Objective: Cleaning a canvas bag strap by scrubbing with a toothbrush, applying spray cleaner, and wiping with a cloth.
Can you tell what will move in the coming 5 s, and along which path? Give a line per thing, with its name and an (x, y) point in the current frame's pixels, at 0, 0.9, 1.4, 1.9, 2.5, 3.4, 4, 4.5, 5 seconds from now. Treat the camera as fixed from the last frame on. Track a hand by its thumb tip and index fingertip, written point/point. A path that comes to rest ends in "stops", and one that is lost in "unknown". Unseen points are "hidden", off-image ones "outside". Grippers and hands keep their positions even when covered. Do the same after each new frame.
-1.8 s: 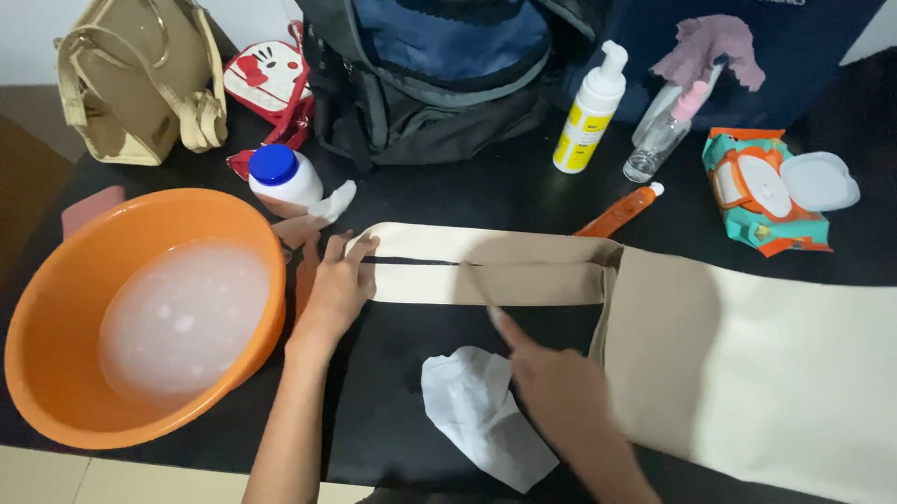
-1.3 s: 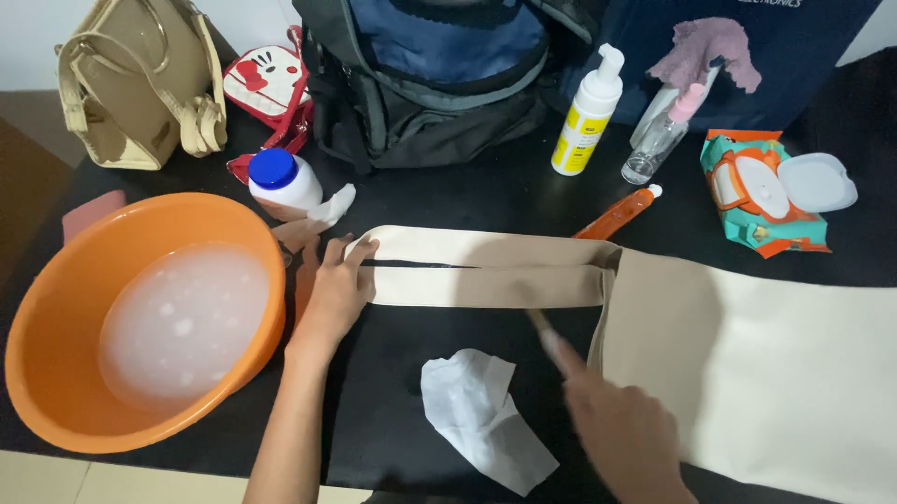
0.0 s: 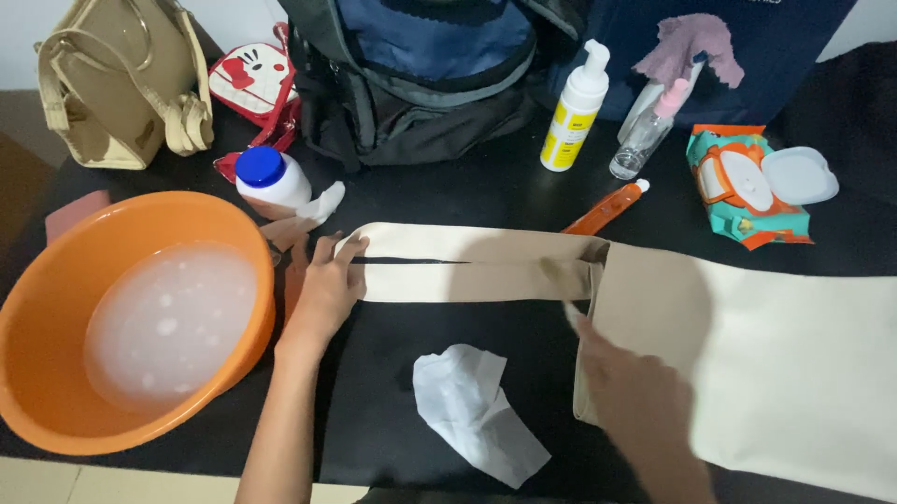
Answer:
white toothbrush with yellowish head: (573, 311) (574, 287) (534, 294) (520, 289) (564, 286) (435, 278) (419, 280) (420, 263) (411, 327)
left hand: (353, 273)/(364, 244) (352, 273)/(364, 244) (352, 275)/(364, 244) (354, 273)/(363, 243) (354, 273)/(365, 245) (348, 275)/(363, 236) (348, 281)/(357, 228) (343, 274)/(355, 232) (341, 268)/(356, 235)
right hand: (591, 365)/(581, 323) (589, 331)/(576, 291) (555, 331)/(545, 293) (528, 322)/(513, 291) (572, 327)/(568, 292) (448, 320)/(440, 295) (435, 317)/(424, 295) (438, 297)/(424, 273) (441, 360)/(421, 327)

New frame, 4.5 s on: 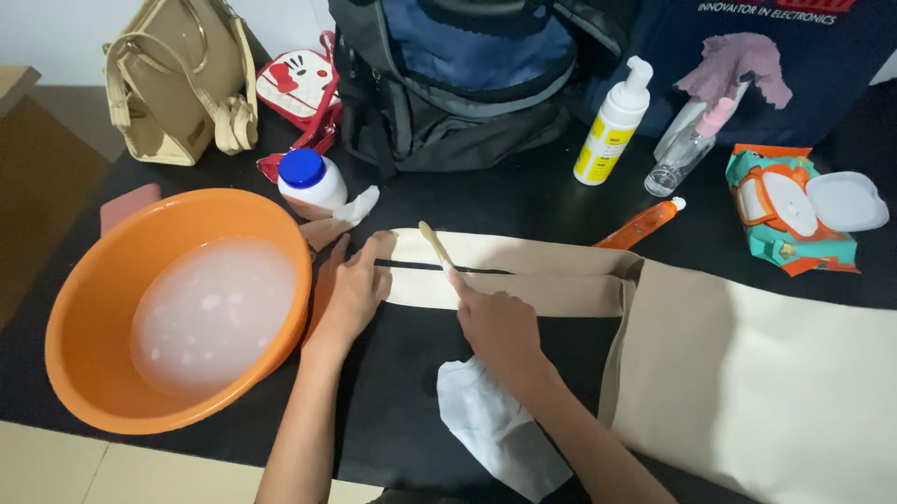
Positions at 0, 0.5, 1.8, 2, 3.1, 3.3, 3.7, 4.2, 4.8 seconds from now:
white toothbrush with yellowish head: (450, 269) (437, 331) (468, 306) (441, 313) (462, 315) (437, 338) (439, 345) (484, 303) (379, 247)
right hand: (466, 303)/(452, 279) (466, 366)/(447, 332) (491, 353)/(479, 313) (462, 356)/(454, 318) (479, 362)/(466, 325) (469, 380)/(457, 346) (469, 396)/(452, 352) (497, 360)/(499, 309) (419, 294)/(404, 267)

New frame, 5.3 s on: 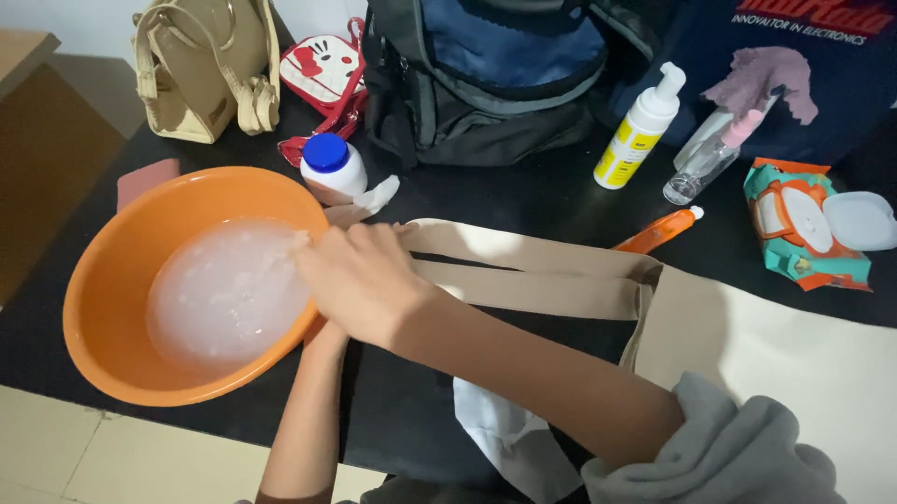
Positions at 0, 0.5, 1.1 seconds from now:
white toothbrush with yellowish head: (299, 246) (302, 274) (346, 325)
left hand: (379, 261)/(397, 225) (393, 267)/(405, 228) (398, 275)/(412, 240)
right hand: (329, 276)/(317, 264) (340, 275)/(337, 268) (379, 335)/(385, 323)

